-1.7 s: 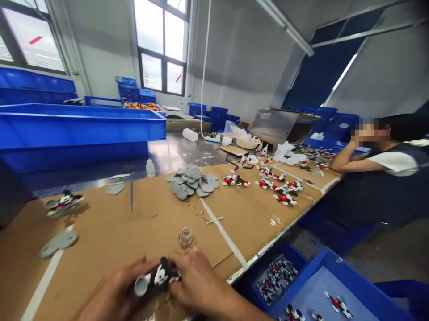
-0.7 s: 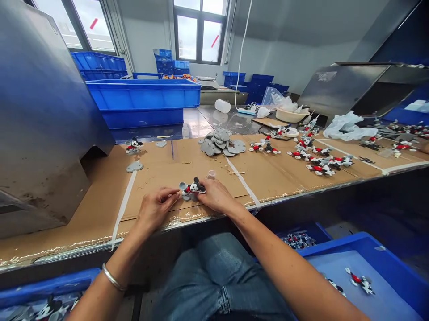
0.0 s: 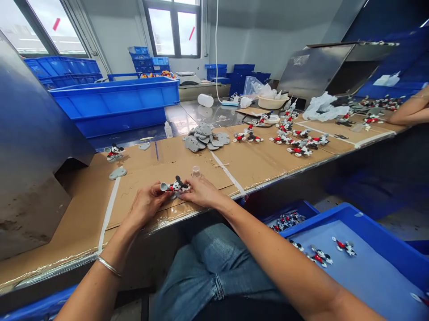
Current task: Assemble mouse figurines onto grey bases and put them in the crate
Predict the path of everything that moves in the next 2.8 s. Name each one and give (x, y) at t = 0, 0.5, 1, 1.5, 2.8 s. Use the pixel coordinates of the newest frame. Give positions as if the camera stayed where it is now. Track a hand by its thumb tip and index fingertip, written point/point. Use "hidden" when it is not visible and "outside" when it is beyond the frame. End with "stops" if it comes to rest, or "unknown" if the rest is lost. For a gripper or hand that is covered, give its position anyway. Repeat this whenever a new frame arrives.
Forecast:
mouse figurine with megaphone on grey base: (175, 188) (174, 187) (174, 189) (167, 180) (180, 187)
left hand: (173, 190)/(170, 196) (175, 190)/(167, 194) (177, 189)/(170, 190) (173, 184)/(169, 184) (171, 209)/(173, 196)
right hand: (183, 196)/(183, 188) (203, 229)/(198, 223) (205, 237)/(200, 231) (184, 202)/(189, 181) (189, 198)/(188, 186)

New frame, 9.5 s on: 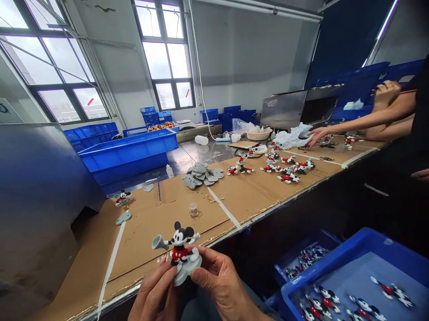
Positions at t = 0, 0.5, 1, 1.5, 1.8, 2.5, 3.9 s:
mouse figurine with megaphone on grey base: (181, 253) (189, 248) (186, 236) (182, 244) (184, 245) (193, 307) (146, 262)
left hand: (174, 279)/(175, 268) (175, 277)/(182, 267) (168, 252)/(163, 242) (174, 244)/(177, 244) (174, 246)/(170, 243) (180, 293)/(174, 284) (135, 302)/(132, 290)
right hand: (193, 274)/(184, 248) (193, 242)/(185, 241) (189, 238)/(186, 237) (184, 241)/(183, 240) (185, 244)/(183, 241) (203, 276)/(193, 273) (154, 287)/(150, 266)

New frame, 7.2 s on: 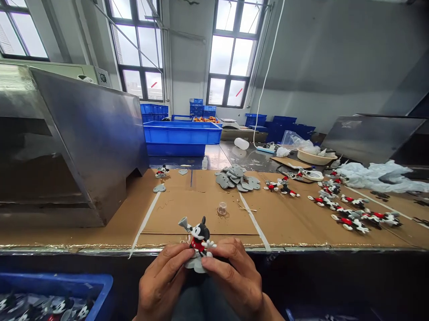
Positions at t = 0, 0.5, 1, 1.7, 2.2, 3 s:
mouse figurine with megaphone on grey base: (198, 245) (201, 246) (209, 238) (235, 221) (220, 226) (220, 223)
right hand: (211, 263)/(202, 261) (216, 263)/(207, 261) (223, 255)/(216, 252) (251, 236)/(245, 235) (238, 246)/(230, 242) (232, 242)/(229, 240)

